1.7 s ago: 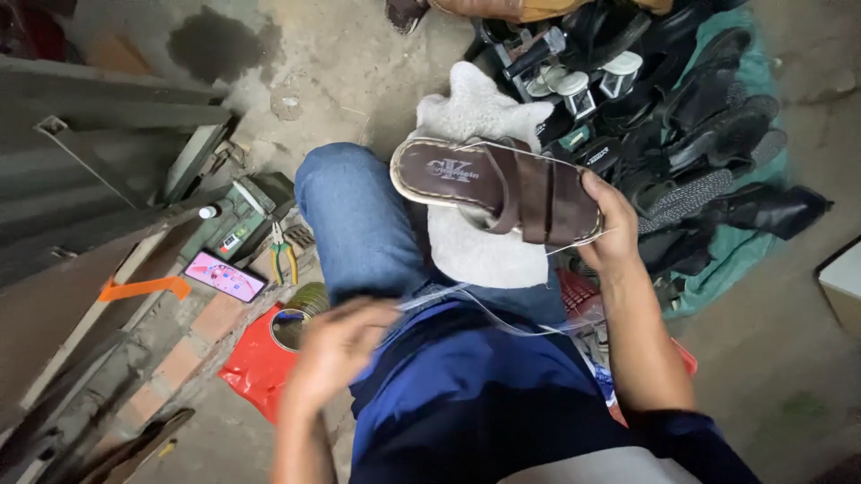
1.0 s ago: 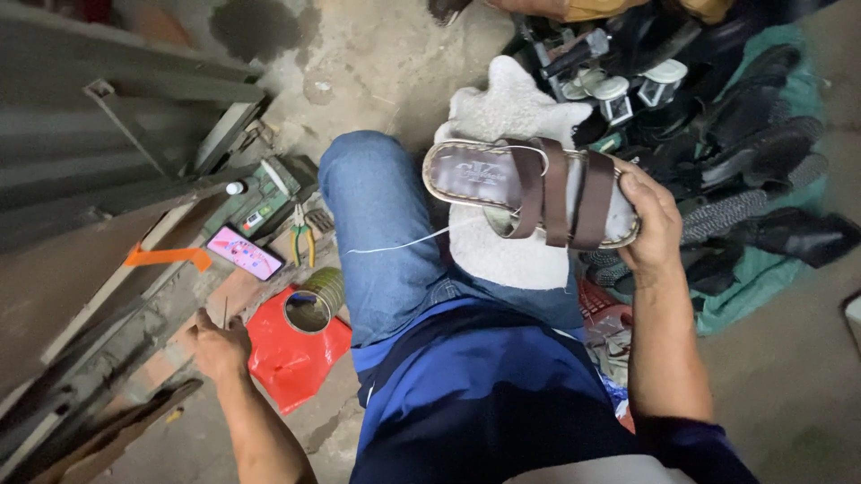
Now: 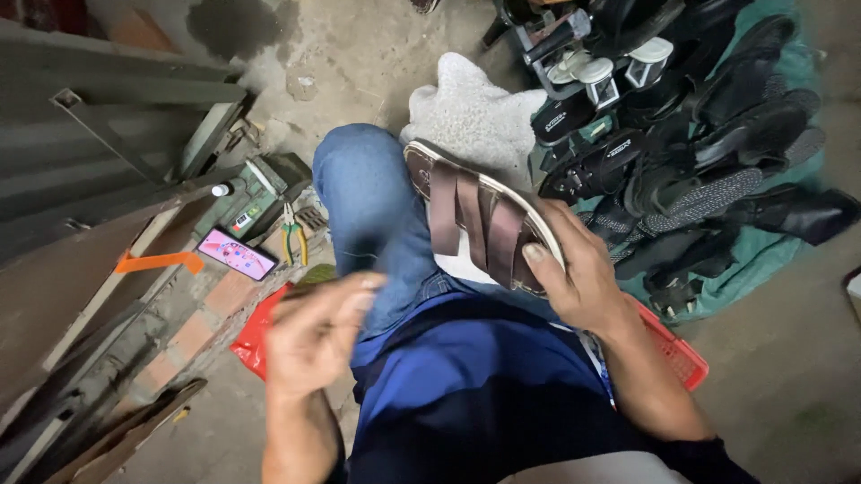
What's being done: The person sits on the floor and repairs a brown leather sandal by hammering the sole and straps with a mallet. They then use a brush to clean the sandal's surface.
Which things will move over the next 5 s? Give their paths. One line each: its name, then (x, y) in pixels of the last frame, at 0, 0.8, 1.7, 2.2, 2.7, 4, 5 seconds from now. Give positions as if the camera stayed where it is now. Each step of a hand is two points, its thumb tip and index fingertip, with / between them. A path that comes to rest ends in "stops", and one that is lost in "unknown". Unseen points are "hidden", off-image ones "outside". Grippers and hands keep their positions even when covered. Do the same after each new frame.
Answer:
brown leather sandal: (482, 219) (526, 226) (522, 228) (524, 229) (448, 277) (428, 282) (421, 251)
white thread: (379, 230) (386, 192) (393, 182) (393, 182) (393, 182) (393, 182) (419, 199)
small stitching awl: (410, 238) (322, 223) (442, 180) (441, 180) (405, 198) (394, 220) hidden
left hand: (368, 298)/(378, 289) (322, 258)/(319, 234) (437, 210)/(457, 190) (432, 212)/(456, 189) (403, 225)/(429, 206) (405, 214)/(422, 207) (377, 218)/(383, 215)
right hand: (535, 241)/(518, 195) (596, 238)/(605, 268) (611, 214)/(588, 204) (601, 230)/(582, 211) (469, 311)/(471, 237) (451, 320)/(461, 241) (435, 216)/(430, 211)

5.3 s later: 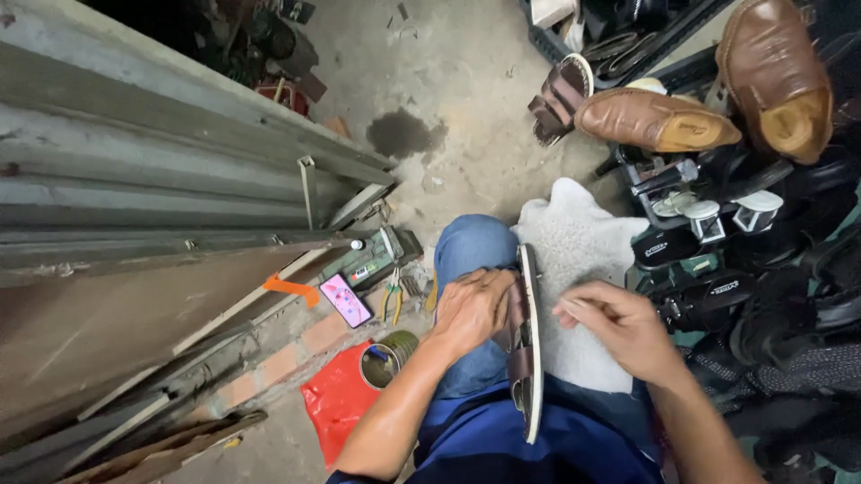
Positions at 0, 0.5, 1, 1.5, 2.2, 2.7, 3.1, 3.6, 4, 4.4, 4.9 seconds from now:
brown leather sandal: (525, 339) (520, 339) (522, 341) (522, 341) (529, 314) (567, 309) (594, 282) (608, 279) (636, 319) (681, 348) (617, 363)
rubber mallet with wooden handle: hidden hidden hidden hidden hidden hidden (426, 279) (426, 279) (426, 279) (436, 302) hidden
white thread: (544, 277) (542, 275) (540, 273) (495, 264) (503, 234) (515, 259) stops
small stitching awl: hidden hidden (506, 278) (444, 287) (464, 245) (408, 287) (352, 347) (361, 343) hidden hidden hidden
left hand: (506, 288)/(507, 294) (505, 290)/(510, 295) (504, 289)/(499, 284) (476, 287)/(441, 302) (472, 250)/(469, 275) (416, 284)/(418, 278) (353, 351)/(347, 349) (368, 360)/(367, 352) (362, 318)/(362, 306) (437, 340)/(433, 341) (427, 340)/(418, 337)
right hand: (567, 305)/(555, 302) (542, 284)/(541, 277) (558, 286)/(541, 275) (558, 258)/(548, 238) (593, 295)/(574, 297) (566, 331)/(574, 276) (592, 313)/(596, 308) (595, 318)/(601, 307) (615, 353)/(622, 350) (666, 385)/(670, 388) (649, 399)/(667, 384)

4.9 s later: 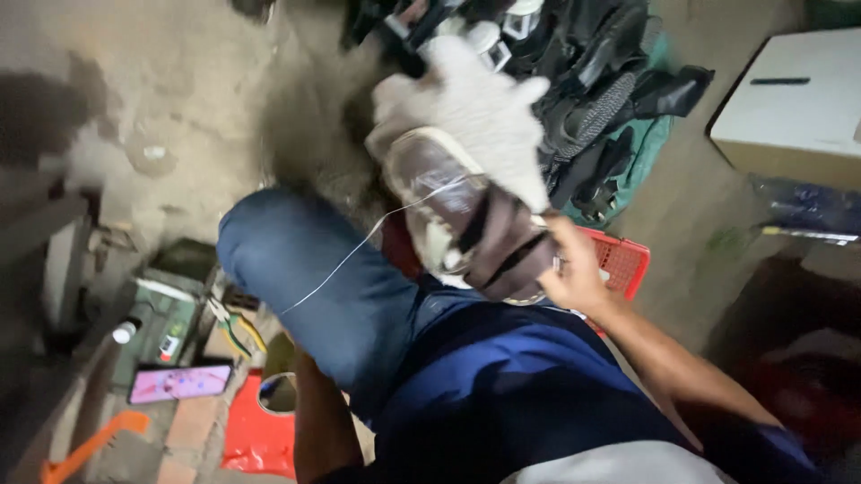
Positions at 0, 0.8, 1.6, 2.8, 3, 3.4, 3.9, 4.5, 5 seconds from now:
brown leather sandal: (471, 218) (363, 198) (370, 180) (406, 212) (408, 211) (408, 211) (406, 215) (346, 182) (349, 187)
rubber mallet with wooden handle: hidden hidden (427, 248) (236, 193) (301, 180) (194, 219) (129, 248) (294, 232) (347, 227)
left hand: (291, 315)/(279, 320) (244, 348)/(253, 365) (432, 287)/(429, 272) (281, 237)/(308, 295) (322, 225)/(342, 274) (272, 253)/(329, 300) (210, 291)/(281, 314) (335, 275)/(325, 305) (359, 277)/(361, 252)
right hand: (530, 253)/(534, 228) (492, 242)/(492, 197) (494, 240)/(485, 200) (512, 235)/(494, 200) (516, 232)/(494, 197) (513, 230)/(492, 197) (502, 234)/(487, 201) (464, 213)/(439, 189) (467, 220)/(443, 191)

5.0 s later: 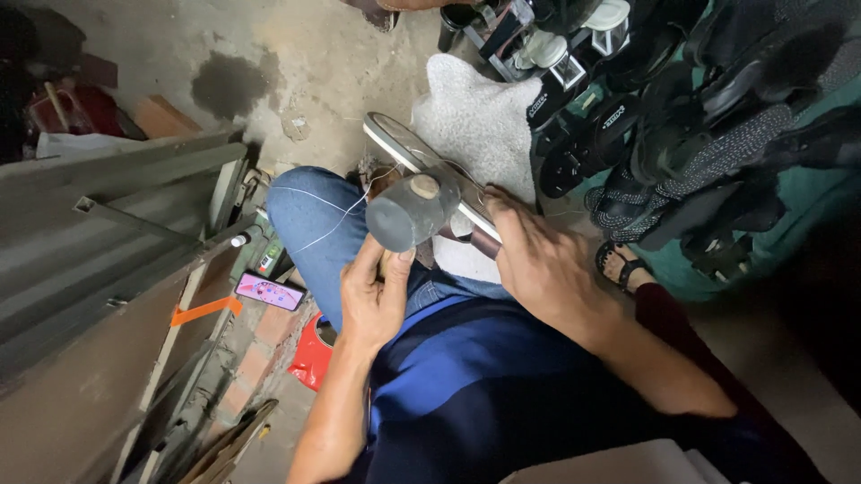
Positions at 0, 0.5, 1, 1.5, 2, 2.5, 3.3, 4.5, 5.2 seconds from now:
brown leather sandal: (441, 181) (437, 186) (438, 186) (439, 185) (442, 188) (436, 180) (450, 175) (459, 164) (506, 190)
rubber mallet with wooden handle: (410, 211) (407, 213) (406, 212) (405, 212) (408, 213) (429, 267) (511, 339) (493, 258) (414, 151)
left hand: (401, 250)/(409, 233) (395, 256)/(396, 230) (397, 254)/(401, 229) (399, 254)/(404, 235) (401, 254)/(407, 238) (404, 305)/(411, 293) (462, 335)/(481, 308) (457, 288)/(460, 256) (410, 198)/(403, 173)
right hand: (506, 232)/(488, 201) (503, 235)/(485, 203) (499, 238)/(483, 206) (503, 238)/(485, 205) (503, 237)/(488, 206) (488, 233)/(487, 207) (501, 242)/(493, 182) (541, 238)/(526, 199) (550, 224)/(546, 205)

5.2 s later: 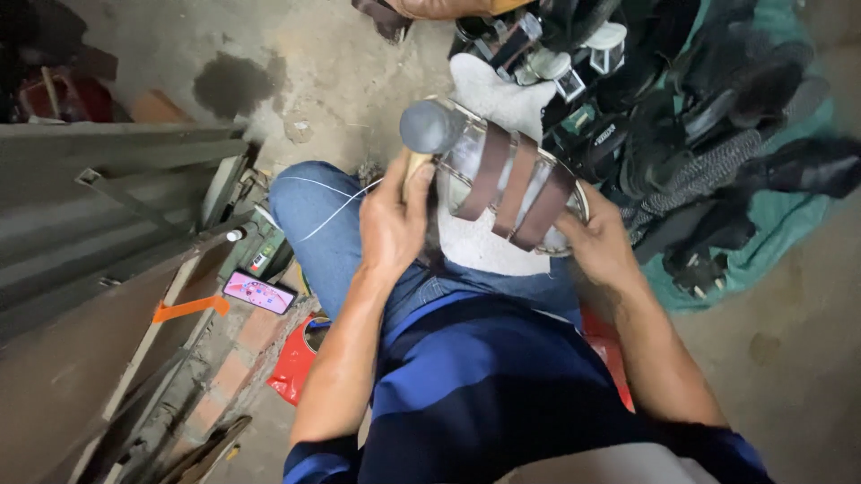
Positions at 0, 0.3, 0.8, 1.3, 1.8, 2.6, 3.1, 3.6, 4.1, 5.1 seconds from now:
brown leather sandal: (509, 177) (517, 183) (515, 178) (510, 179) (486, 195) (455, 225) (481, 229) (476, 223) (475, 227) (487, 228)
rubber mallet with wooden handle: (430, 128) (429, 121) (425, 150) (393, 142) (451, 156) (412, 190) (449, 208) (424, 197) (437, 198) (438, 182)
white thread: (347, 200) (347, 200) (347, 200) (347, 200) (347, 200) (341, 196) (353, 195) (554, 185) (627, 270) (742, 405)
left hand: (425, 172)/(418, 150) (423, 164)/(416, 147) (427, 189)/(424, 185) (427, 186)/(413, 184) (477, 208)/(453, 192) (445, 219)/(424, 246) (471, 237)/(470, 225) (457, 227)/(457, 214) (459, 231)/(459, 223) (482, 226)/(475, 195)
right hand: (549, 210)/(545, 193) (568, 219)/(565, 201) (573, 221)/(567, 208) (560, 223)/(557, 208) (512, 292)/(519, 281) (536, 200)/(532, 216) (541, 201)/(528, 188) (618, 194)/(621, 218) (587, 187)/(589, 174) outside

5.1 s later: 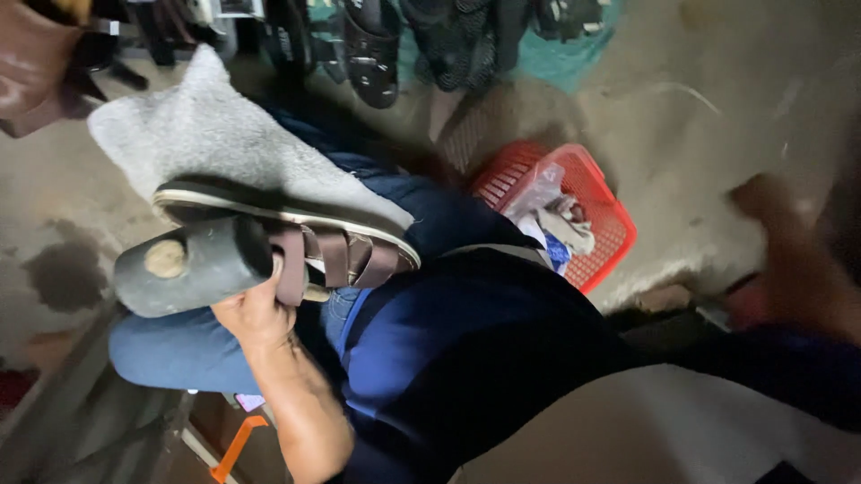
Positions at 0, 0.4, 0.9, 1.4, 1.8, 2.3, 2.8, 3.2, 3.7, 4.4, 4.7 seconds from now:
brown leather sandal: (293, 239) (342, 232) (304, 284) (290, 275) (288, 258) (271, 218) (199, 310) (210, 299) (194, 302) (181, 313) (183, 310)
rubber mallet with wooden handle: (192, 265) (251, 233) (274, 264) (212, 286) (190, 280) (207, 197) (169, 297) (182, 286) (165, 290) (150, 301) (152, 298)
left hand: (286, 244)/(246, 227) (326, 252)/(314, 244) (306, 288)/(291, 288) (259, 318)/(239, 307) (245, 324)/(193, 293) (236, 259)/(201, 218) (225, 383)/(226, 374) (277, 365)/(276, 404) stops
right hand: (730, 192)/(752, 195) (564, 265)/(563, 255) (289, 204)/(282, 189) (305, 234)/(292, 218) (296, 194)/(321, 187) (268, 190)/(211, 129) (180, 324)/(132, 259) (196, 318)/(155, 248) (180, 320)/(137, 255) (164, 330)/(121, 268) (169, 327)/(124, 265)

